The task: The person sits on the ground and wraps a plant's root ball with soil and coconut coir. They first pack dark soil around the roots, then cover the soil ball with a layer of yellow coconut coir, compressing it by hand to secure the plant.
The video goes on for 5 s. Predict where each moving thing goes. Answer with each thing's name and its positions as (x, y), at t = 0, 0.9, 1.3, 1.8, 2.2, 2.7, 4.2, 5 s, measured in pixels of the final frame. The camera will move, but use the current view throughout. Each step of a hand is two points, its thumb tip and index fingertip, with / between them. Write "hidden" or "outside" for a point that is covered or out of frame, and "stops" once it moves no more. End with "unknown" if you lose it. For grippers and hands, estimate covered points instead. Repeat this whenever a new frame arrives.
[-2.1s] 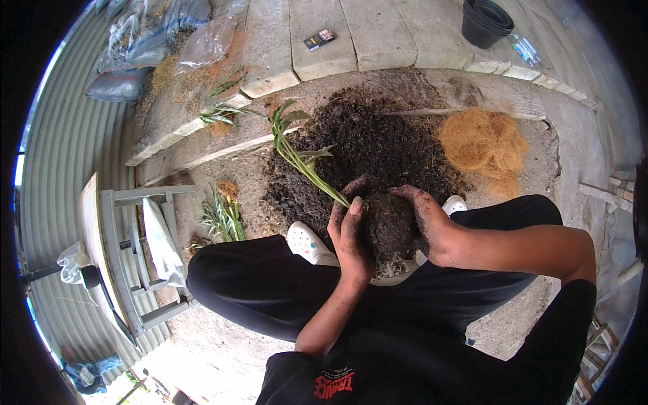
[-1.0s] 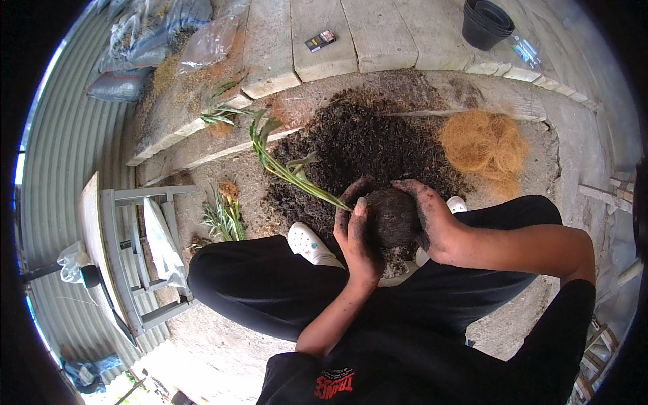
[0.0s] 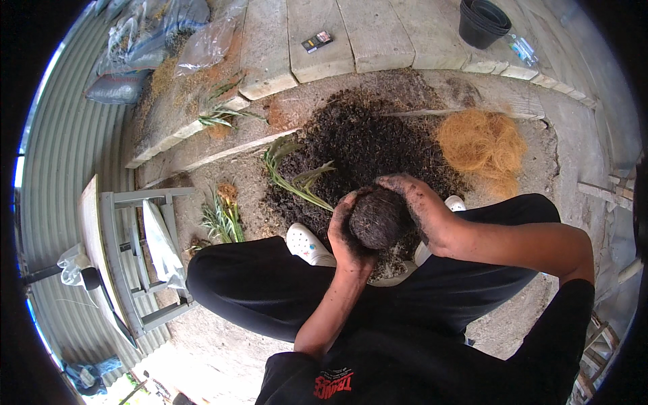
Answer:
green plant with dark soil root ball: (377, 218) (378, 226) (379, 228) (377, 223) (381, 226) (380, 227) (384, 229) (389, 223)
left hand: (344, 203)/(361, 190) (349, 207)/(363, 195) (350, 211)/(364, 199) (347, 206)/(361, 197) (352, 208)/(364, 198) (351, 209)/(363, 199) (352, 211)/(364, 203) (369, 203)/(376, 191)
right hand: (391, 179)/(379, 185) (384, 191)/(371, 198) (383, 196)/(371, 200) (391, 188)/(371, 197) (391, 188)/(372, 202) (391, 194)/(371, 203) (393, 197)/(374, 208) (400, 192)/(377, 201)

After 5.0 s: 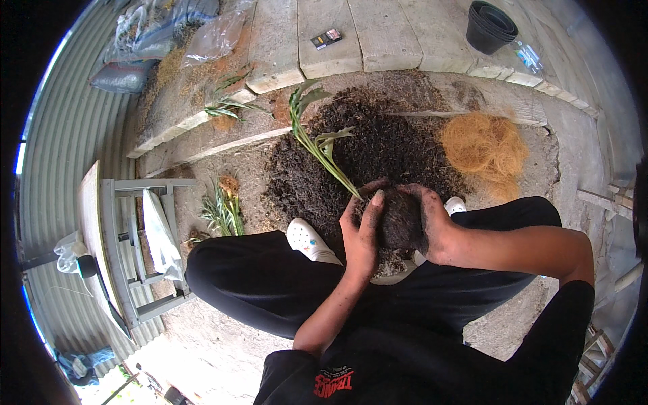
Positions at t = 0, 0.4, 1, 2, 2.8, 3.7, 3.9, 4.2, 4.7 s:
left hand: (376, 196)/(383, 185) (380, 195)/(388, 184) (383, 199)/(387, 194) (376, 203)/(387, 197) (374, 198)/(385, 192) (374, 200)/(384, 189) (358, 200)/(368, 179) (368, 214)/(371, 195) (343, 198)/(354, 170)

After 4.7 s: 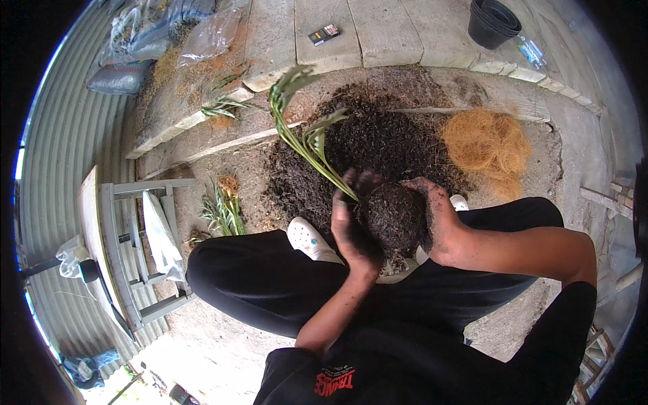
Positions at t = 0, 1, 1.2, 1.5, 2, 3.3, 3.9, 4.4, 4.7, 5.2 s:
green plant with dark soil root ball: (392, 216) (390, 215) (392, 217) (401, 223) (366, 202) (372, 216) (365, 222) stops
left hand: (342, 203)/(354, 173) (345, 200)/(373, 170) (372, 195)/(382, 176) (390, 204)/(396, 196) (326, 183)/(347, 172) (347, 198)/(361, 189) (346, 202)/(368, 185) (349, 202)/(367, 192) (345, 199)/(370, 182) (346, 202)/(364, 194)
right hand: (414, 181)/(389, 188) (410, 181)/(385, 189) (410, 186)/(388, 191) (419, 193)/(395, 196) (395, 167)/(373, 179) (371, 247)/(356, 226) (369, 262)/(354, 241) (370, 254)/(354, 242) (373, 271)/(348, 254) (379, 267)/(358, 252)

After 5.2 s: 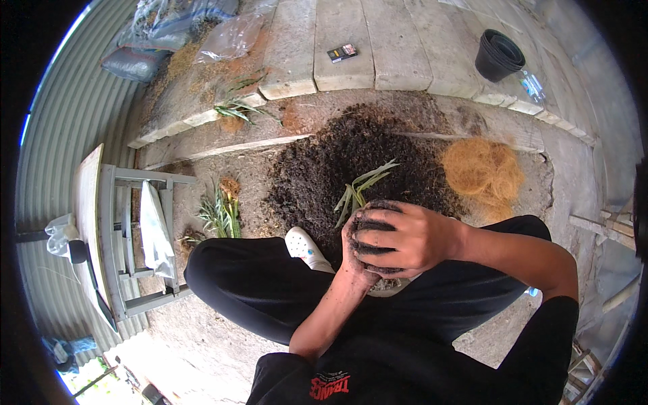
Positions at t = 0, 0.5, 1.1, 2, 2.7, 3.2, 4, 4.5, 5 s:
right hand: (384, 273)/(367, 257) (379, 268)/(365, 250) (376, 273)/(366, 260) (379, 298)/(346, 251) (380, 270)/(359, 230) (385, 264)/(362, 232) (382, 258)/(374, 226) (377, 266)/(367, 224) (379, 273)/(372, 257)

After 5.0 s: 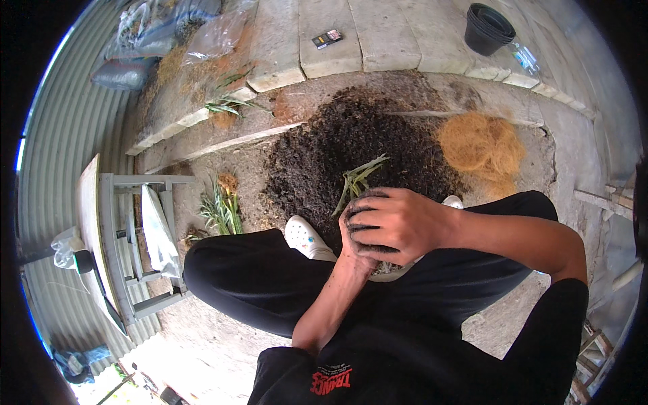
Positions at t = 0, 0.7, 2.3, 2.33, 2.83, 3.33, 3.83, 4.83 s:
green plant with dark soil root ball: (372, 222) (373, 224) (371, 219) (371, 219) (376, 223) (367, 226) (370, 218) (340, 201)
yellow coconut coir: (480, 148) (480, 148) (480, 148) (480, 148) (480, 148) (480, 148) (480, 148) (495, 143)
left hand: (349, 202)/(372, 190) (349, 205)/(370, 197) (352, 204)/(372, 192) (352, 204)/(372, 192) (353, 213)/(375, 196) (344, 211)/(368, 195) (336, 204)/(361, 190) (333, 188)/(346, 182)
right hand: (373, 254)/(364, 238) (375, 256)/(365, 244) (370, 247)/(362, 232) (370, 247)/(362, 232) (372, 248)/(365, 231) (371, 257)/(357, 242) (381, 249)/(361, 226) (479, 157)/(485, 145)

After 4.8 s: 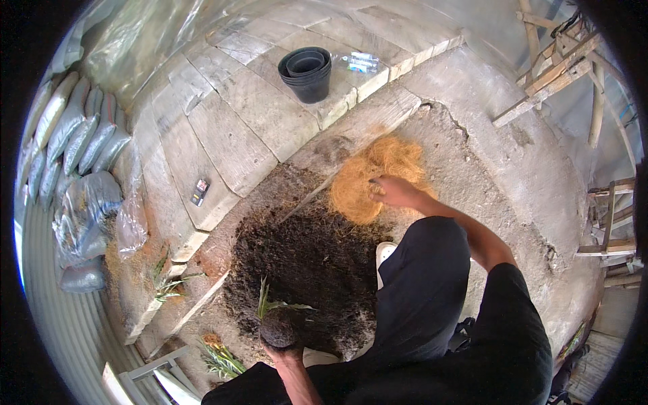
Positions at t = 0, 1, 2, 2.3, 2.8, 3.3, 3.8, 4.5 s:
green plant with dark soil root ball: (279, 328) (287, 341) (286, 347) stops
yellow coconut coir: (377, 176) (375, 174) (373, 187) (372, 184) (372, 189) (373, 193) (373, 185) (372, 188)
left hand: (267, 323)/(274, 312) (265, 338)/(275, 322) (263, 347)/(274, 331) (264, 347)/(276, 332) stops
right hand: (371, 200)/(372, 182) (375, 169)/(376, 164) (397, 182)/(404, 172) (397, 148)/(402, 146) (394, 190)/(399, 184) (373, 210)/(380, 204) (390, 180)/(387, 182) (378, 181)/(387, 180)

